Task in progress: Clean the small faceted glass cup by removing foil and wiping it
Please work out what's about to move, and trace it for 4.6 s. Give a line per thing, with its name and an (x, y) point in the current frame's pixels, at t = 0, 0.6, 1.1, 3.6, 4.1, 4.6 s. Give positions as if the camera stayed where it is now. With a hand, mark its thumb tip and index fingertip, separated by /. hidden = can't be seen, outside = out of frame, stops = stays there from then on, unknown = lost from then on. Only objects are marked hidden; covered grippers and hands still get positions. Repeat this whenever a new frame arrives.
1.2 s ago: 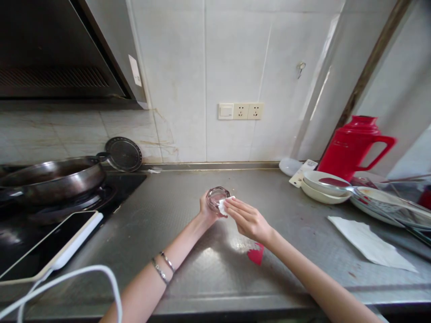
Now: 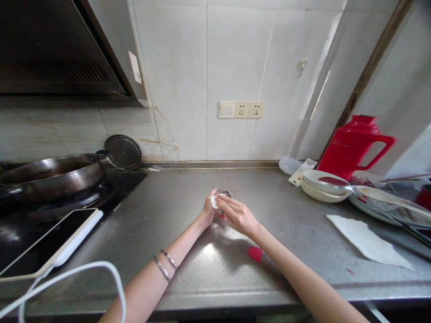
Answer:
small folded white tissue: (215, 202) (216, 206) (231, 192) (214, 203) (214, 206) (236, 181)
right hand: (226, 209)/(213, 204) (227, 215)/(215, 213) (237, 195)/(231, 191) (226, 212)/(212, 205) (226, 214)/(213, 208) (242, 185)/(236, 184)

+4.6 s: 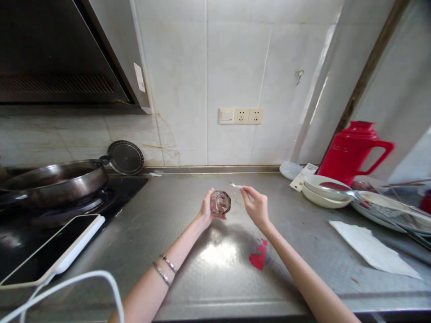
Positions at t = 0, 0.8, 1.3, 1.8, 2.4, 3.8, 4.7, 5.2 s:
small faceted glass cup: (220, 203) (223, 199) (231, 209) (229, 204) (229, 204) (228, 202) (232, 203) (225, 199)
left hand: (213, 189)/(225, 197) (232, 211)/(219, 183) (234, 225)/(230, 188) (233, 220)/(223, 183) (236, 219)/(220, 183) (237, 214)/(217, 187) (238, 214)/(234, 201) (233, 207)/(222, 195)
right hand: (242, 191)/(237, 190) (232, 189)/(233, 191) (228, 191)/(227, 195) unknown

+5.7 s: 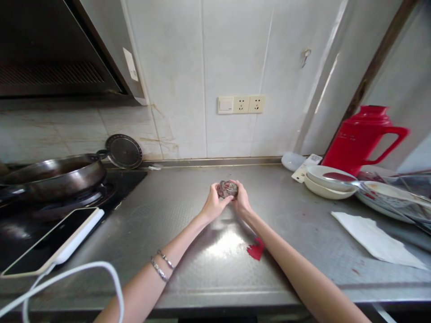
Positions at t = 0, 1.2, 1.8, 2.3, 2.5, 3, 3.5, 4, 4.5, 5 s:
small faceted glass cup: (227, 189) (230, 192) (223, 189) (225, 189) (229, 188) (222, 188) (230, 186) (228, 191) (217, 187) (229, 193)
left hand: (232, 198)/(222, 186) (236, 206)/(225, 183) (231, 197)/(220, 183) (234, 201)/(219, 182) (234, 200)/(221, 183) (230, 196)/(217, 184) (231, 195)/(224, 182) (237, 203)/(228, 186) (227, 192)/(217, 185) (238, 205)/(228, 187)

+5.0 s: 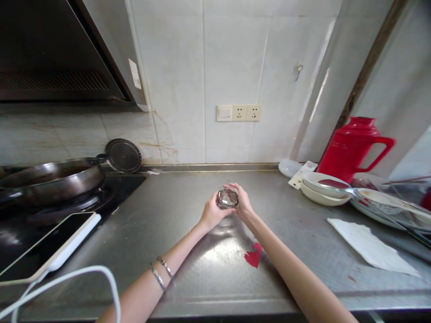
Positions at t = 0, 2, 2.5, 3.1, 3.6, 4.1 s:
small faceted glass cup: (228, 198) (225, 194) (223, 200) (212, 193) (211, 189) (212, 189)
small folded white tissue: hidden (236, 195) (231, 195) (224, 195) (229, 199) (214, 211)
left hand: (236, 210)/(226, 193) (229, 205)/(220, 188) (232, 212)/(220, 197) (222, 199)/(208, 191) (219, 196)/(208, 188) (219, 196)/(210, 186)
right hand: (234, 184)/(229, 185) (234, 182)/(225, 188) (228, 186)/(222, 193) (222, 193)/(222, 197) (230, 190)/(224, 188) (223, 197)/(219, 191)

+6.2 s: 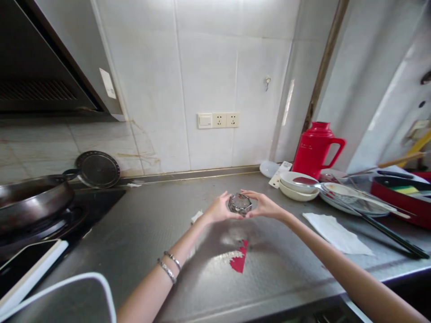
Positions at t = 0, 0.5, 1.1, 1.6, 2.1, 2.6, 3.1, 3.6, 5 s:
small faceted glass cup: (240, 205) (261, 209) (259, 213) (258, 214) (258, 214) (258, 215) stops
left hand: (245, 222)/(238, 197) (265, 226)/(256, 200) (262, 230)/(256, 207) (261, 231)/(254, 208) (261, 231)/(255, 209) (261, 232)/(254, 209) (254, 226)/(241, 202) (181, 205)/(183, 202) (174, 213)/(174, 207)
right hand: (246, 219)/(239, 197) (266, 221)/(259, 199) (263, 226)/(256, 206) (261, 226)/(255, 207) (261, 226)/(255, 208) (261, 227)/(254, 208) (259, 200)/(260, 187) (216, 207)/(215, 200) (221, 209)/(223, 206)

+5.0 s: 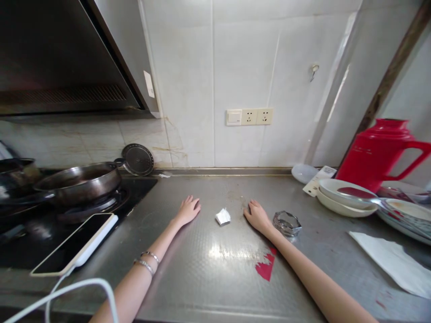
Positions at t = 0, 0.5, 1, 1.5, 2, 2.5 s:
left hand: (199, 205)/(199, 200) (199, 206)/(199, 200) (199, 205)/(198, 199) (249, 221)/(243, 202) (292, 245)/(280, 217) (289, 238)/(282, 217)
right hand: (246, 209)/(247, 206) (246, 210)/(246, 205) (247, 208)/(248, 198) (295, 198)/(292, 178) (295, 238)/(287, 205) (292, 236)/(286, 200)

